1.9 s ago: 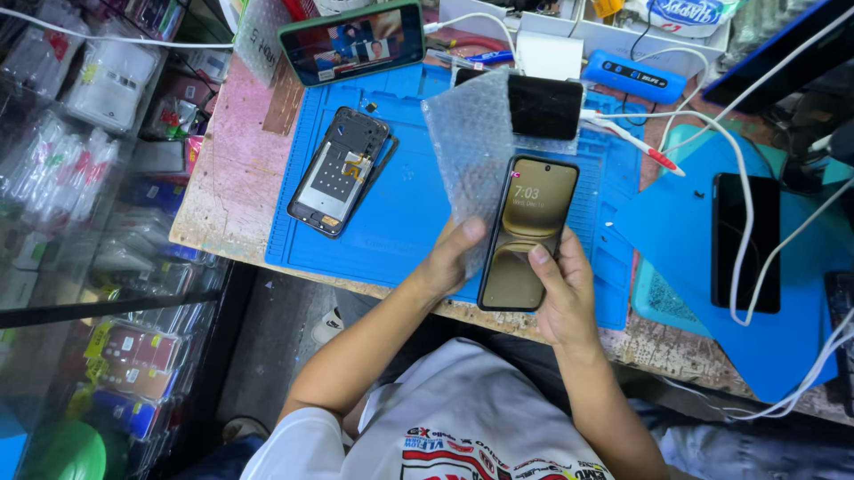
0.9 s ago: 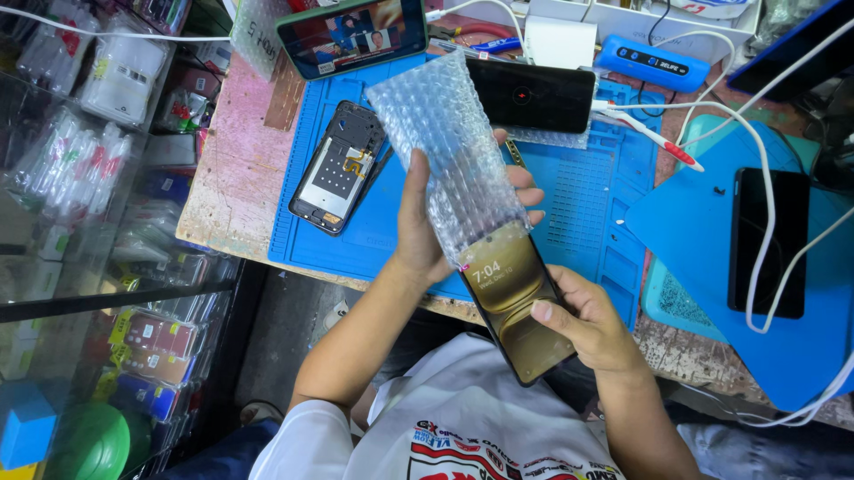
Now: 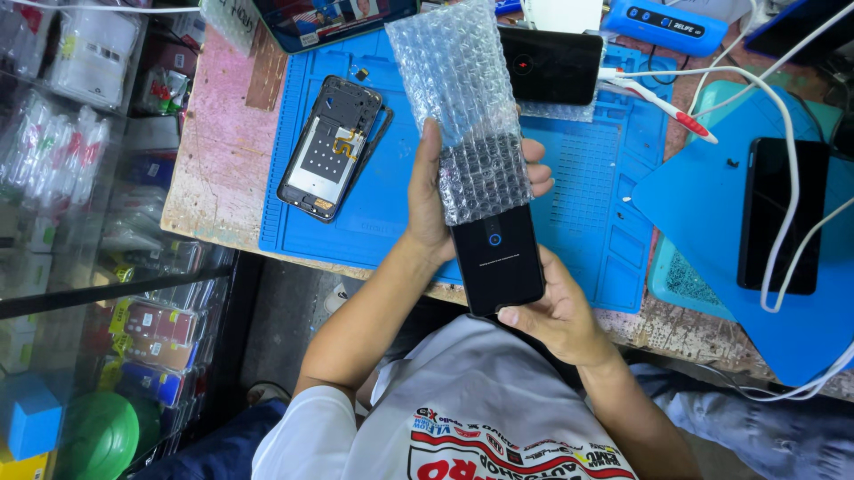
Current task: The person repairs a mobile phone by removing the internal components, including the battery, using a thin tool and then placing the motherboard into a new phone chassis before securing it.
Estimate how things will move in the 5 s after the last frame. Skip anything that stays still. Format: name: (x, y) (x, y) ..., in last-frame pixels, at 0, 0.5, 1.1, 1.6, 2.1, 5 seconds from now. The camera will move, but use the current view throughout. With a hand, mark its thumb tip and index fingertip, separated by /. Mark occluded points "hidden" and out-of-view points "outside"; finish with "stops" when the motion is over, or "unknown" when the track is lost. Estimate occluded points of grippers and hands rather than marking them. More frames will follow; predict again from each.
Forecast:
smartphone with gold wallpaper: (492, 229) (484, 236) (512, 221) (533, 226) (561, 204) hidden
bubble wrap sleeve: (460, 113) (438, 93) (503, 148) (527, 205) (562, 199) hidden
left hand: (421, 123)/(522, 136) (394, 111)/(491, 93) (457, 167)/(548, 161) (515, 221)/(578, 237) (560, 251)/(592, 260) unknown
right hand: (505, 311)/(512, 242) (502, 319)/(505, 255) (520, 315)/(544, 243) (532, 319)/(595, 235) (544, 303)/(593, 252) (617, 178)/(654, 133)

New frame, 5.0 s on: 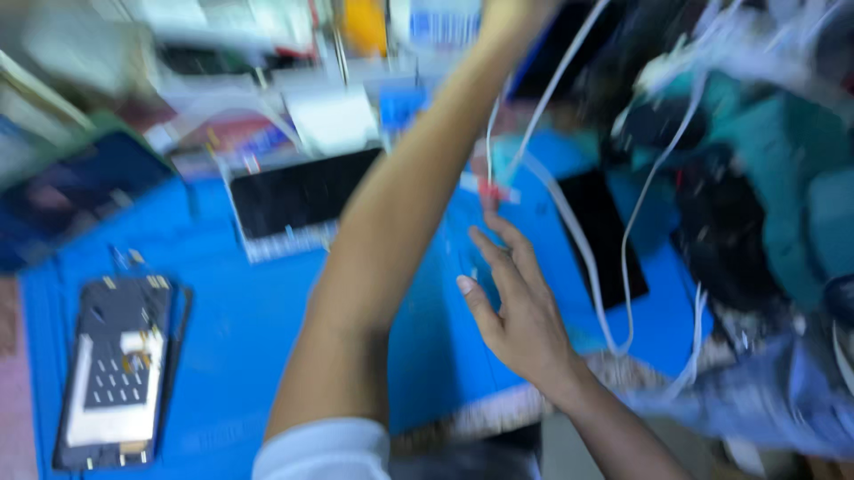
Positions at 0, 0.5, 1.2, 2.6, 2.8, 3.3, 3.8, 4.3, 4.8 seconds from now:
bubble wrap sleeve: hidden hidden (469, 223) (390, 387) (411, 378) (473, 359) (479, 349) (503, 340) (539, 330)
opened phone with exposed battery: hidden hidden (472, 194) (392, 362) (375, 368) (342, 371) (335, 365) (352, 367) (352, 367)
pink SIM tray: hidden hidden hidden hidden (313, 414) (276, 419) (275, 413) (292, 412) (292, 412)
right hand: (475, 277)/(489, 229) (467, 128)/(545, 68) (462, 201)/(496, 124) (409, 423)/(381, 351) (430, 414)/(408, 337) (483, 401)/(479, 318) (494, 390)/(489, 310) (524, 385)/(514, 302) (547, 378)/(559, 298)

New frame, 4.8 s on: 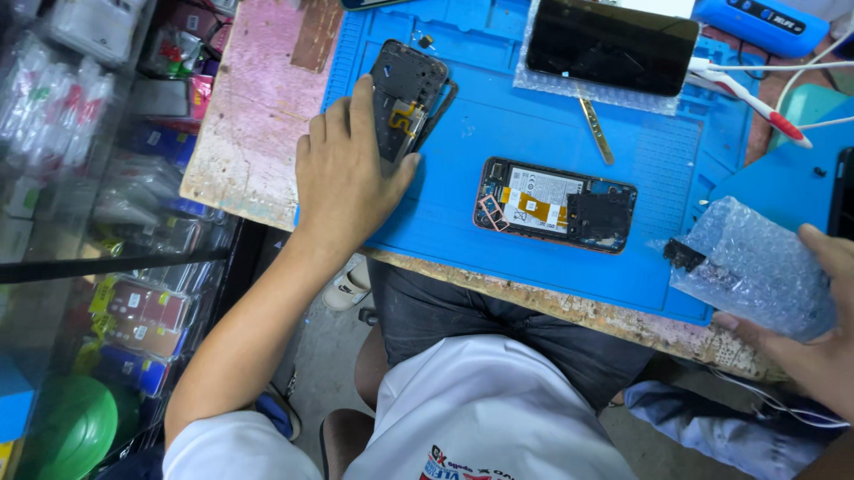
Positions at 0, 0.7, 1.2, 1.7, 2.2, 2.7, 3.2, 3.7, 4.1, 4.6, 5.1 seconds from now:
bubble wrap sleeve: (754, 267) (585, 102) (616, 88) (623, 112) (693, 144) (701, 146) (699, 149) (691, 163) (681, 160) (580, 83) (561, 54)
black phone chassis with silver plate: (398, 109) (369, 133) (350, 131) stops
small black speaker module: (697, 263) (524, 120) (486, 144) (489, 141) (492, 105) (480, 44) stops
left hand: (413, 166)/(358, 74) (382, 183)/(328, 98) (452, 161)/(454, 110) (474, 151)/(466, 126) (461, 128)/(454, 120) (438, 80)/(436, 75) (482, 140)/(503, 128) (508, 161)/(511, 158) (505, 114)/(507, 106) (479, 109)/(501, 13) (530, 140)/(491, 59)
right hand: (730, 321)/(811, 237) (591, 160)/(607, 53) (640, 142)/(635, 77) (628, 167)/(660, 68) (670, 182)/(753, 100) (669, 186)/(762, 100) (665, 189)/(763, 99) (664, 195)/(747, 125) (665, 196)/(727, 121) (614, 129)/(579, 50) (592, 109)/outside

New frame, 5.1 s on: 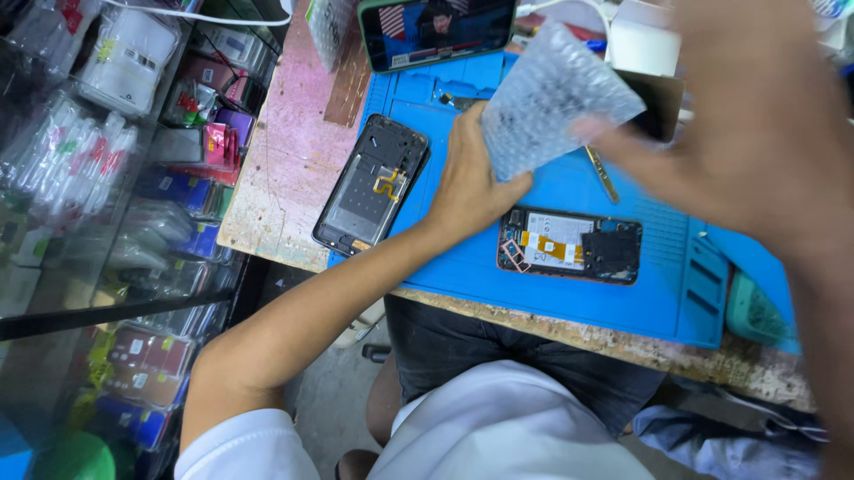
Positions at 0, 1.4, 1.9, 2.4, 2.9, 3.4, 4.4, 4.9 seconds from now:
bubble wrap sleeve: (554, 100) (521, 102) (508, 124) (493, 119) (489, 108) (442, 84) (295, 114) (288, 112)
black motherboard cover: (611, 251) (611, 251) (611, 251) (611, 251) (611, 251) (602, 233) (600, 191) (464, 108)
left hand: (528, 175)/(490, 105) (520, 162)/(472, 84) (516, 145)/(483, 86) (523, 141)/(464, 70) (508, 140)/(457, 56) (419, 62)/(477, 84) (272, 131)/(242, 100) (267, 124)/(236, 100)
right hand: (586, 151)/(598, 43) (601, 116)/(621, 56) unknown

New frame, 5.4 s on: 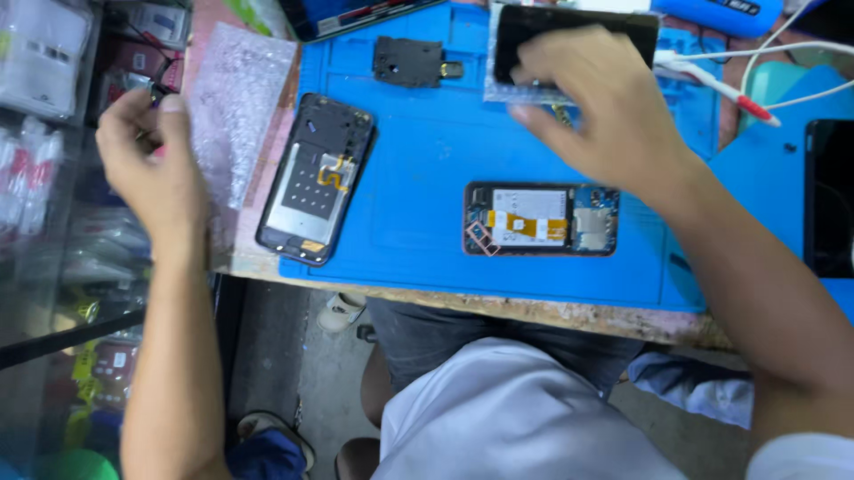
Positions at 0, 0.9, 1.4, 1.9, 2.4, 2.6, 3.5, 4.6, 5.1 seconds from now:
pink SIM tray: (482, 239) (467, 136) (459, 84) (465, 86) stops
metal tweezers: (562, 115) (562, 115) (562, 115) (586, 154) (610, 194) (575, 183) (512, 120) (601, 165) (608, 159)
left hand: (178, 116)/(151, 101) (452, 205)/(471, 180) (514, 142)/(553, 121) (612, 161)/(619, 148) (613, 204)/(602, 186) (584, 195)/(569, 183) (521, 144)/(515, 140) (582, 181)/(589, 161) (582, 177)/(586, 158)
right hand: (523, 128)/(530, 95) (588, 263)/(594, 185) (622, 213)/(626, 182) (701, 214)/(714, 183) (662, 263)/(671, 232) (657, 250)/(673, 231) (668, 234)/(676, 206) (657, 244)/(665, 221) (639, 229)/(644, 210)

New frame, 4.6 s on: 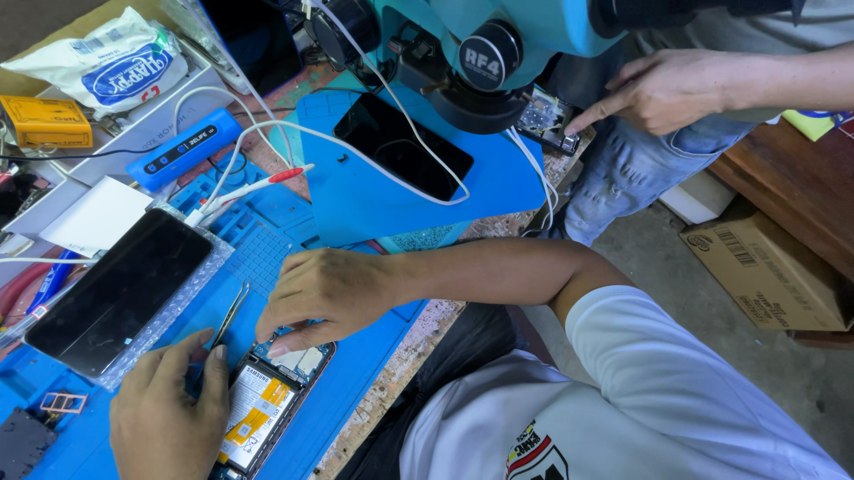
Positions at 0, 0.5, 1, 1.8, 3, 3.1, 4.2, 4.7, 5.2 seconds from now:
opened phone with exposed battery: (264, 403) (264, 403) (264, 403) (264, 403) (264, 403) (264, 403) (264, 403) (264, 403) (239, 397)
metal tweezers: (227, 321) (209, 328) (202, 340) (205, 334) (199, 339) (199, 338) outside outside outside
left hand: (222, 353)/(208, 337) (212, 359)/(195, 348) (215, 356)/(193, 349) (217, 347)/(197, 339) (208, 354)/(193, 348) (206, 355)/(193, 348) outside outside/(133, 446) (243, 470)/(153, 430)
right hand: (280, 365)/(269, 343) (278, 350)/(262, 340) (277, 337)/(269, 333) (279, 329)/(269, 324) (271, 338)/(261, 331) (270, 338)/(260, 331) (256, 342)/(251, 336) (249, 340)/(237, 338) (276, 349)/(225, 341)

